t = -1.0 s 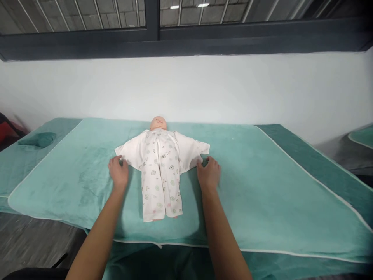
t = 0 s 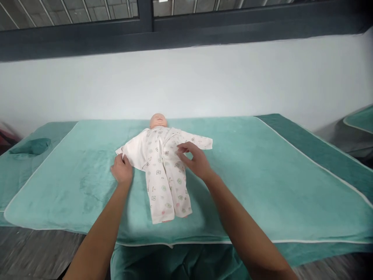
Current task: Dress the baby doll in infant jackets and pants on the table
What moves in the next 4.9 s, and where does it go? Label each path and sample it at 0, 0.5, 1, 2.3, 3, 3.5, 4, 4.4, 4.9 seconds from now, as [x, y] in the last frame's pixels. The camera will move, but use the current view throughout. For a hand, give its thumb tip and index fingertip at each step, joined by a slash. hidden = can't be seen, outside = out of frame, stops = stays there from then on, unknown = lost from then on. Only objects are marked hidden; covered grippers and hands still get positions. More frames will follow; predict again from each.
white patterned baby jacket: [163, 143] [164, 144] [163, 145] [163, 145] [163, 148] [161, 151] [164, 151] stops
left hand: [125, 158]/[124, 155] [126, 158]/[125, 156] [127, 159]/[127, 157] [166, 168]/[175, 163] [140, 176]/[143, 176] [122, 156]/[120, 148] [113, 156]/[112, 144] [122, 150]/[123, 146] [119, 149]/[121, 147]
right hand: [179, 156]/[177, 152] [185, 169]/[187, 173] [167, 128]/[168, 131] [160, 134]/[161, 129] [165, 134]/[161, 134] [168, 136]/[163, 135] [203, 137]/[205, 132] [207, 140]/[207, 137] [207, 136]/[209, 129]

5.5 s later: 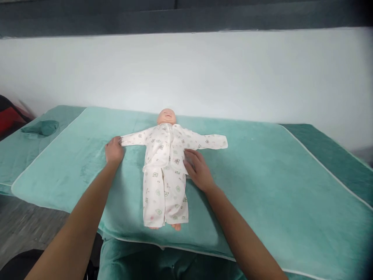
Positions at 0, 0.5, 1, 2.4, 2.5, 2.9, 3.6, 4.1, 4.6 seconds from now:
left hand: [118, 145]/[121, 139] [119, 145]/[122, 141] [120, 143]/[122, 141] [119, 144]/[122, 140] [119, 144]/[122, 140] [119, 144]/[122, 141] [113, 142]/[113, 138] [163, 121]/[165, 124] [165, 118]/[165, 121]
right hand: [189, 157]/[187, 148] [181, 171]/[176, 163] [174, 139]/[177, 144] [163, 232]/[155, 236] [165, 235]/[158, 235] [177, 230]/[177, 234] [164, 125]/[169, 127] [171, 120]/[169, 124] [168, 120]/[166, 121]

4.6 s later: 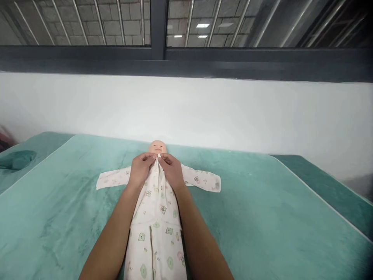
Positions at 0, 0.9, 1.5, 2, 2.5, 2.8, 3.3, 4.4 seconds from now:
left hand: [156, 155]/[157, 157] [157, 161]/[155, 156] [158, 162]/[157, 158] [150, 156]/[151, 160] [157, 170]/[157, 171] [157, 170]/[156, 173] [159, 169]/[157, 176] [157, 171]/[157, 175]
right hand: [159, 158]/[158, 157] [154, 166]/[155, 159] [159, 161]/[158, 160] [165, 155]/[164, 162] [161, 169]/[161, 174] [162, 169]/[160, 172] [162, 174]/[160, 170] [161, 175]/[159, 169]

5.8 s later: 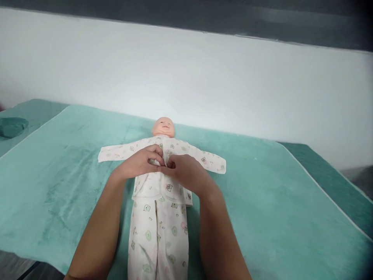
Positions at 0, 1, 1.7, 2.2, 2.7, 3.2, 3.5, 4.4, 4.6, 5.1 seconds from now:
left hand: [164, 168]/[166, 170] [167, 168]/[165, 168] [165, 170]/[163, 166] [166, 150]/[171, 153] [162, 146]/[163, 152] [166, 152]/[163, 154] [164, 151]/[165, 154] [158, 146]/[161, 139] [133, 154]/[134, 144] [105, 176]/[104, 164]
right hand: [159, 168]/[177, 175] [169, 164]/[169, 172] [165, 176]/[170, 169] [170, 154]/[167, 147] [173, 154]/[170, 148] [173, 154]/[169, 154] [173, 155]/[169, 153] [185, 151]/[185, 143] [203, 160]/[205, 154] [209, 203]/[212, 187]

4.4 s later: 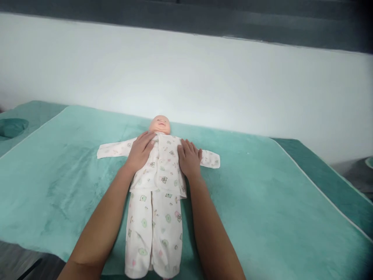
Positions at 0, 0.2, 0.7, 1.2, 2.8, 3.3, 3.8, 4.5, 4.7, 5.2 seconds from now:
white baby garment with teal prints: hidden hidden hidden outside outside outside outside [229, 206] [248, 213] [248, 213]
left hand: [153, 142]/[156, 135] [130, 150]/[131, 141] [103, 172]/[103, 161] outside/[136, 270] outside unknown
right hand: [179, 146]/[180, 140] [197, 155]/[199, 149] [203, 194]/[205, 180] outside/[179, 274] unknown

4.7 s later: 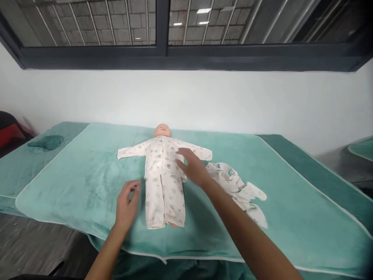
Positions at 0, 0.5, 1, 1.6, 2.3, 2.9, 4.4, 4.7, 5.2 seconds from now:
left hand: [138, 188]/[141, 185] [161, 138]/[165, 136] [162, 138]/[166, 136] [164, 141]/[167, 141] [165, 144]/[166, 144] [165, 152]/[167, 151] [163, 145]/[157, 148] [145, 146]/[143, 145] [145, 141]/[150, 138]
right hand: [180, 157]/[177, 152] [165, 139]/[168, 141] [168, 135]/[169, 139] [170, 137]/[168, 135] [168, 136]/[166, 139] [167, 145]/[169, 150] [177, 146]/[175, 147] [184, 150]/[181, 150] [175, 145]/[171, 140]

